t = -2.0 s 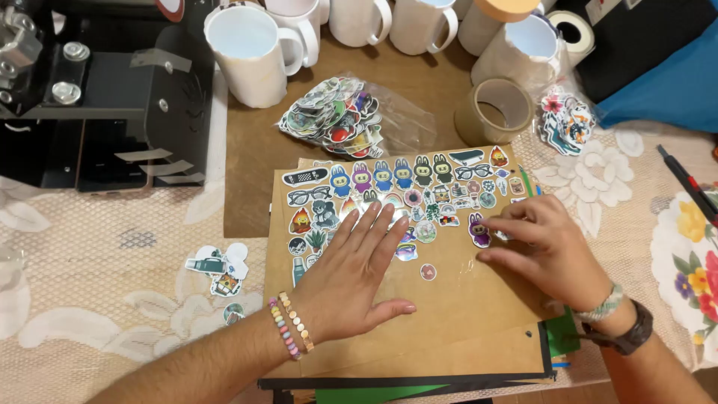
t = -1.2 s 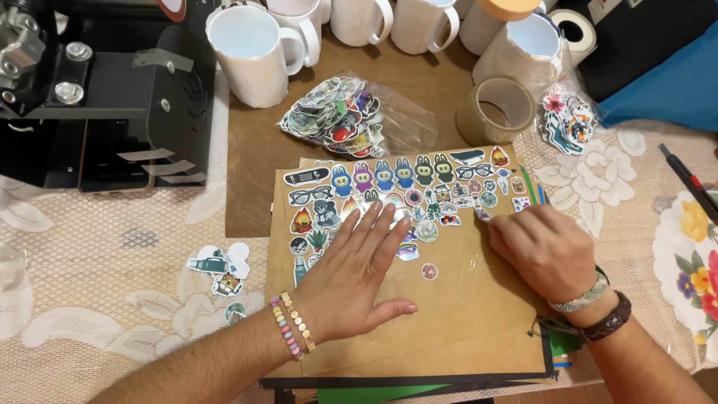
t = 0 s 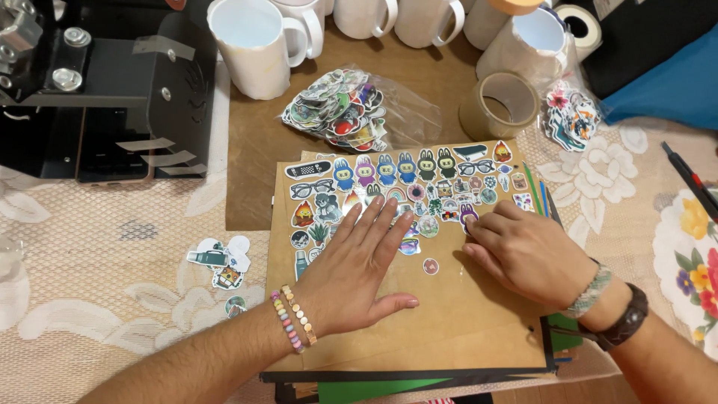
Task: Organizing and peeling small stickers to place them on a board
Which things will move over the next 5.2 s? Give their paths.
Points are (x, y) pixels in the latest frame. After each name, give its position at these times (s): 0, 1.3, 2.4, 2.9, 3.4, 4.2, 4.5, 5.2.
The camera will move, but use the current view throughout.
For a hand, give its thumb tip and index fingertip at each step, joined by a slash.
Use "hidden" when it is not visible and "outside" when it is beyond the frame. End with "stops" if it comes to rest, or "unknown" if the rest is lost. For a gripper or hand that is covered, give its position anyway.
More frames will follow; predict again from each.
white sticker with text: hidden (506, 218) (492, 216) stops
right hand: (461, 251)/(474, 248) (509, 228)/(519, 222) (615, 166)/(612, 167) (533, 257)/(539, 219) (524, 215)/(524, 192) (520, 211)/(537, 217) (526, 210)/(536, 216) (518, 207)/(539, 196)

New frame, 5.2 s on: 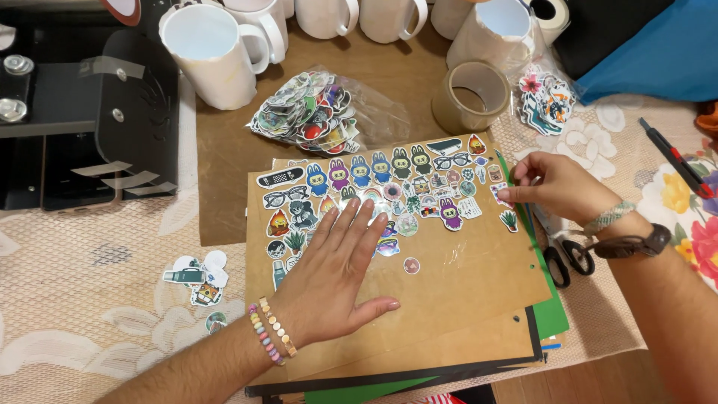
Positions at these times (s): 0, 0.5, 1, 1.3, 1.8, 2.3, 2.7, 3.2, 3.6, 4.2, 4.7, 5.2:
green potted plant sticker: (508, 220) (508, 220) (507, 217) (513, 212) (487, 195) (482, 193) (482, 193) (488, 197) stops
small round pink sticker: (412, 265) (412, 265) (412, 265) (412, 265) (412, 265) (412, 265) (412, 265) (412, 265) (413, 271) (418, 270) (435, 300) (345, 309)
left hand: (399, 305)/(386, 218) (399, 304)/(387, 219) (398, 306)/(385, 219) (399, 306)/(386, 219) (399, 306)/(387, 221) (400, 307)/(387, 220) (397, 307)/(385, 221) (391, 284)/(363, 193) (188, 249)/(212, 151) (244, 256)/(239, 213) (251, 253)/(230, 212) (303, 368)/(305, 324)
right hand: (500, 196)/(520, 183) (518, 258)/(508, 205) (511, 230)/(516, 217) (517, 219)/(524, 213) (489, 205)/(495, 201) (488, 204)/(488, 198) (487, 211)/(480, 200) (479, 207)/(479, 197) (421, 278)/(412, 260) (424, 275)/(423, 265) (456, 310)/(448, 303) (356, 312)/(352, 306)

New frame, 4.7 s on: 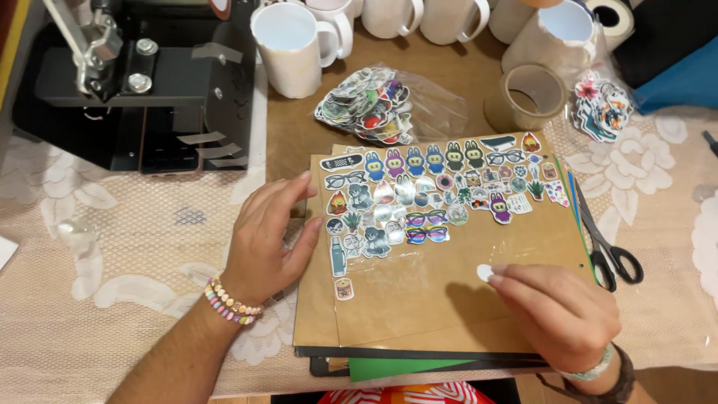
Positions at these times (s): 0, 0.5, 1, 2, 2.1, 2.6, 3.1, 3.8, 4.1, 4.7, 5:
small round pink sticker: (485, 273) (394, 279) (395, 274) stops
strip of clear tape: (199, 140) (199, 140) (199, 140) (200, 137) (204, 136) (201, 147) (535, 205) (556, 207) (554, 211) (543, 164) (543, 157)
left hand: (317, 218)/(305, 178) (349, 330)/(352, 292) (233, 278)/(234, 273) (193, 155)/(177, 129) (199, 152)/(186, 131) (192, 154)/(190, 161) (480, 194)/(468, 191) (496, 199)/(493, 195) (501, 198)/(495, 200) (508, 176)/(491, 66) (507, 164)/(464, 56)
right hand: (503, 286)/(495, 281) (402, 284)/(398, 280) (399, 276)/(398, 261) (413, 275)/(413, 271) (412, 278)/(411, 272) (422, 278)/(422, 276) (710, 186)/(708, 123) (592, 178)/(585, 135) (547, 214)/(554, 161) (570, 140)/(584, 140) (572, 135)/(581, 146)

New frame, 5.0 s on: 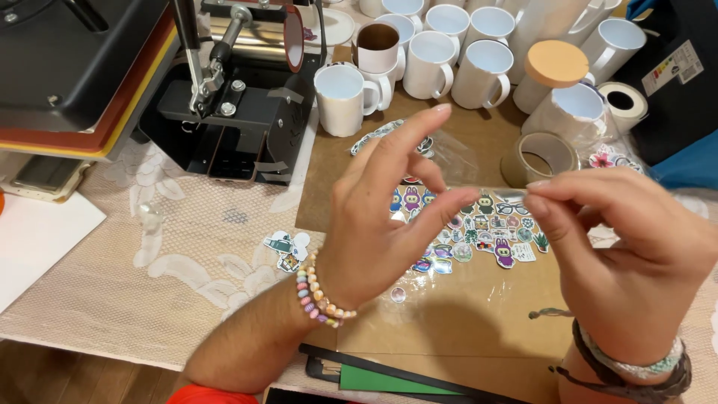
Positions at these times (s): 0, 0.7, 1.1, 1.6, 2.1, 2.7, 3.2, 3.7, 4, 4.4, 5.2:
strip of clear tape: (499, 192) (507, 208) (502, 211) (493, 208) (481, 203) (478, 199) (486, 207) (489, 212) (490, 207) (489, 205) (484, 194)
left hand: (474, 195)/(441, 115) (477, 209)/(485, 211) (469, 208)/(477, 207) (441, 197)/(469, 192) (452, 204)/(458, 131) (450, 201)/(466, 190) (450, 193)/(462, 186) (475, 214)/(480, 195) (487, 250)/(483, 158) (465, 206)/(468, 196) (471, 206)/(473, 193)
right hand: (536, 184)/(542, 193) (533, 205)/(535, 196) (529, 209)/(527, 205) (523, 220)/(521, 209) (503, 205)/(514, 200) (524, 206)/(500, 205) (510, 217)/(520, 215) (505, 210)/(521, 210) (516, 208)/(530, 205) (502, 216)/(514, 201) outside

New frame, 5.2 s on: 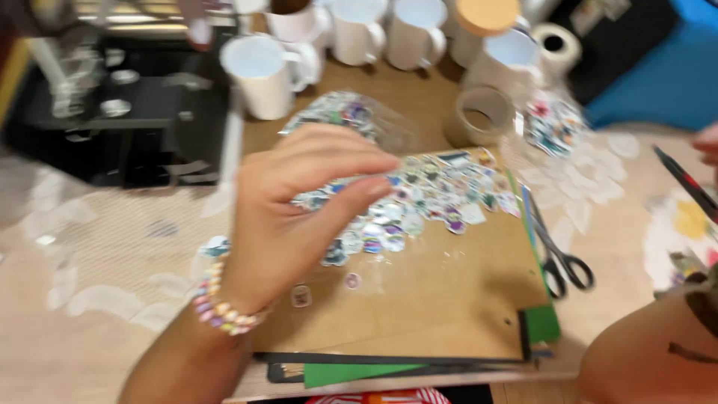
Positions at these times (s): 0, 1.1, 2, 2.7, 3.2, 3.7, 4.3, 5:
small round pink sticker: (352, 281) (352, 281) (352, 281) (352, 281) (344, 283) (345, 293) (332, 282) (336, 304)
strip of clear tape: (404, 171) (402, 278) (367, 257) (279, 256) (274, 265) hidden hidden hidden
black-handled scissors: (554, 249) (421, 334) (405, 303) (595, 247) (585, 248) stops
left hand: (393, 186)/(393, 171) (391, 281)/(395, 277) (366, 285)/(370, 264) (273, 269)/(237, 241) (272, 275)/(237, 245) (322, 328)/(323, 311) (332, 334)/(333, 323) (319, 313)/(305, 323)
right hand: (676, 147)/(661, 162) (405, 375)/(423, 347) (423, 306)/(416, 299) (595, 271)/(600, 252) (352, 297)/(354, 280) (358, 288)/(362, 308) (354, 285)/(358, 311) (353, 300)/(351, 316)

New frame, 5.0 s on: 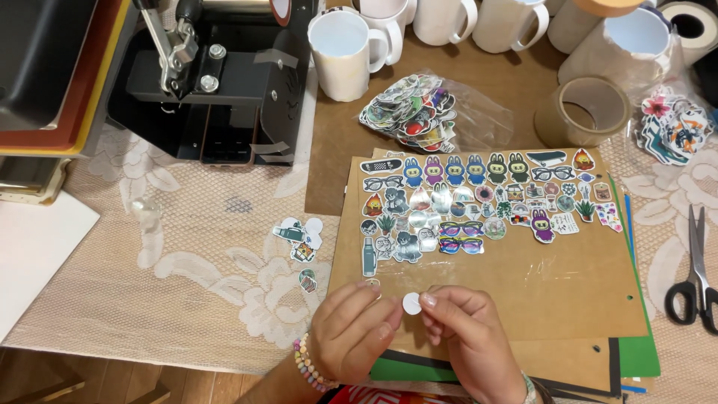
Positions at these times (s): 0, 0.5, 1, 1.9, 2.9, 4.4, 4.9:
small round pink sticker: (412, 303) (420, 311) (474, 323) (510, 231) (508, 232) (517, 237) (517, 237)
strip of clear tape: hidden hidden hidden hidden hidden (444, 319) (429, 316)
black-handled scissors: (697, 275) (697, 275) (697, 275) (697, 275) (697, 275) (465, 328) (467, 325)
left hand: (398, 312)/(389, 323) (404, 314)/(351, 264) (454, 327)/(405, 261) (476, 277)/(515, 197) (478, 256)/(489, 218) (434, 320)/(439, 317) (433, 332)/(429, 305)
right hand: (425, 299)/(422, 315) (423, 319)/(426, 315) (467, 324)/(472, 329) (517, 225)/(513, 236) (518, 227)/(534, 226) (437, 334)/(451, 332) (437, 323)/(453, 318)

